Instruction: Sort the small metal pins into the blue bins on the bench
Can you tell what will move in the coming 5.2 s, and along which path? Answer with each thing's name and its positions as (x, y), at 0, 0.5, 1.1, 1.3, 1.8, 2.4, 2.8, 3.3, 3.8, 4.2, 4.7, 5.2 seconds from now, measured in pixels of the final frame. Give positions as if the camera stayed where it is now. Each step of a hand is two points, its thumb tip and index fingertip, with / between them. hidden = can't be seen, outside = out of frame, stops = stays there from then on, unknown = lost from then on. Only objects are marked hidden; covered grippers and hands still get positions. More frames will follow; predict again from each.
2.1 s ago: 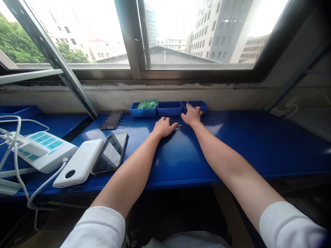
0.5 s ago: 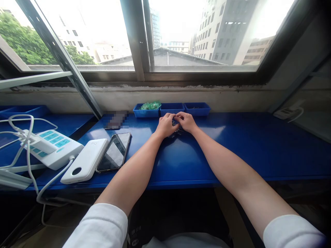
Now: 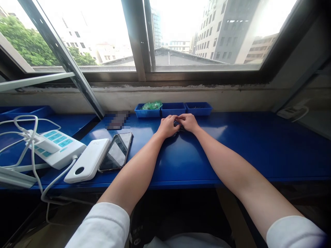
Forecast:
small metal pin: (177, 118) (177, 115) (176, 117) (176, 115) (195, 104) hidden hidden hidden hidden hidden hidden hidden
left hand: (179, 125)/(179, 117) (176, 122)/(179, 117) (173, 116)/(173, 121) (173, 114)/(173, 114) (180, 124)/(173, 118) (184, 130)/(177, 120) (183, 131)/(178, 122) (183, 131)/(179, 123) (184, 132)/(181, 120) (184, 132)/(181, 118) (182, 125)/(178, 117) (179, 121)/(179, 118)
right hand: (177, 120)/(175, 120) (178, 115)/(177, 114) (180, 116)/(180, 118) (181, 115)/(180, 116) (190, 116)/(194, 106) (183, 118)/(185, 111) (178, 123)/(177, 124) (177, 124)/(176, 125) (178, 124)/(178, 125) (177, 125)/(177, 123) (181, 115)/(179, 117) (176, 117)/(178, 113)

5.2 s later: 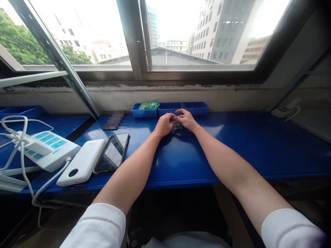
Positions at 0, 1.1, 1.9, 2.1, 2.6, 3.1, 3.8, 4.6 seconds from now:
small metal pin: (174, 116) (173, 115) (184, 107) hidden hidden hidden hidden hidden
small metal pin: hidden hidden hidden hidden hidden (175, 122) (175, 116) (174, 113)
left hand: (176, 121)/(176, 118) (172, 117)/(172, 119) (174, 122)/(170, 119) (178, 124)/(173, 120) (182, 131)/(176, 124) (180, 130)/(175, 124) (173, 120)/(175, 116) (172, 116)/(170, 113)
right hand: (172, 116)/(175, 113) (175, 112)/(174, 117) (174, 116)/(178, 108) (175, 116)/(178, 108) (176, 123)/(177, 122) (175, 123)/(175, 124) (177, 113)/(178, 120) (179, 111)/(177, 112)

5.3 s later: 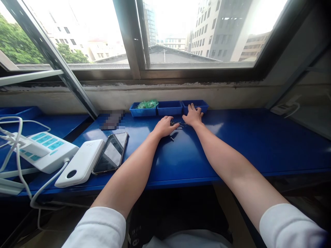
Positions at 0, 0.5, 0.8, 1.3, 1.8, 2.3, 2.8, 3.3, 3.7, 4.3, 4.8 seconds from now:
small metal pin: hidden hidden hidden hidden (174, 122) (174, 113) (173, 115) (182, 104) hidden hidden hidden
left hand: (179, 124)/(174, 118) (182, 130)/(173, 119) (181, 130)/(175, 123) (176, 136)/(170, 118) (179, 128)/(174, 120) (174, 118)/(175, 117) (170, 116)/(173, 119) (170, 118)/(167, 115) (170, 120)/(167, 117) (171, 122)/(168, 118) (179, 130)/(172, 119)
right hand: (184, 115)/(188, 106) (177, 120)/(178, 120) (176, 121)/(176, 122) (176, 124)/(175, 122) (175, 123)/(176, 123) (175, 112)/(178, 121) (174, 115)/(174, 116) (178, 112)/(181, 103) (180, 114)/(184, 104) (173, 113)/(177, 106) (175, 123)/(176, 120)

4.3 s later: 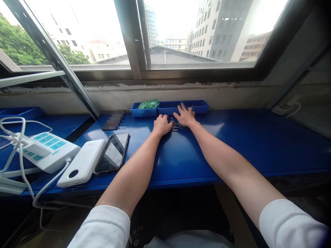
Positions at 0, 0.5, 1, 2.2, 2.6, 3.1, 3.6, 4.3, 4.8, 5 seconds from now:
small metal pin: hidden hidden (174, 121) (172, 115) (177, 107) (190, 102) hidden hidden hidden hidden
left hand: (172, 122)/(169, 118) (180, 130)/(173, 119) (179, 129)/(173, 120) (168, 115)/(170, 117) (167, 115)/(166, 113) (173, 121)/(169, 119) (179, 129)/(171, 119) stops
right hand: (174, 113)/(178, 106) (175, 123)/(177, 120) (174, 122)/(175, 124) (175, 115)/(174, 117) (178, 112)/(177, 109) (184, 115)/(188, 104) (181, 114)/(185, 108) (174, 121)/(174, 123) (175, 123)/(175, 124) (175, 119)/(175, 123)

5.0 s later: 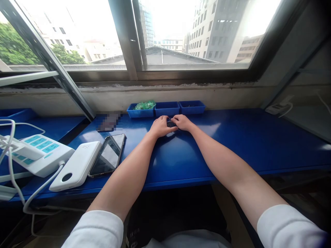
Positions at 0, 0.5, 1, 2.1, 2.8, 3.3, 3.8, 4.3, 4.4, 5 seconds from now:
left hand: (177, 128)/(169, 119) (169, 117)/(170, 118) (167, 114)/(167, 122) (171, 117)/(167, 123) (176, 131)/(169, 120) (176, 129)/(171, 122) (176, 129)/(168, 114) (177, 129)/(171, 115) (176, 126)/(171, 113) (171, 120)/(171, 118)
right hand: (172, 120)/(172, 123) (169, 116)/(171, 120) (170, 118)/(171, 117) (169, 117)/(173, 107) (172, 123)/(173, 121) (172, 123)/(171, 124) (170, 125)/(168, 124) (172, 118)/(170, 120) (171, 117)/(171, 117) (169, 115)/(171, 115)

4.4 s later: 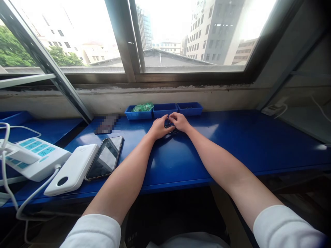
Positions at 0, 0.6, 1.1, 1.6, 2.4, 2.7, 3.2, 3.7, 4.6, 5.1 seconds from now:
small metal pin: (169, 118) (169, 117) (168, 118) (166, 117) (170, 106) hidden hidden hidden hidden hidden
left hand: (174, 128)/(169, 115) (169, 121)/(169, 120) (168, 120)/(168, 119) (167, 119)/(165, 116) (161, 123)/(161, 126) (162, 123)/(161, 125) (163, 123)/(160, 125) (173, 131)/(166, 121) (174, 132)/(170, 124) (173, 130)/(171, 126)
right hand: (169, 119)/(168, 119) (167, 117)/(168, 117) (168, 117)/(169, 121) (170, 116)/(168, 115) (172, 119)/(170, 107) (173, 118)/(170, 106) (173, 114)/(171, 104) (169, 121)/(169, 118) (171, 122)/(170, 124) (171, 123)/(170, 124)

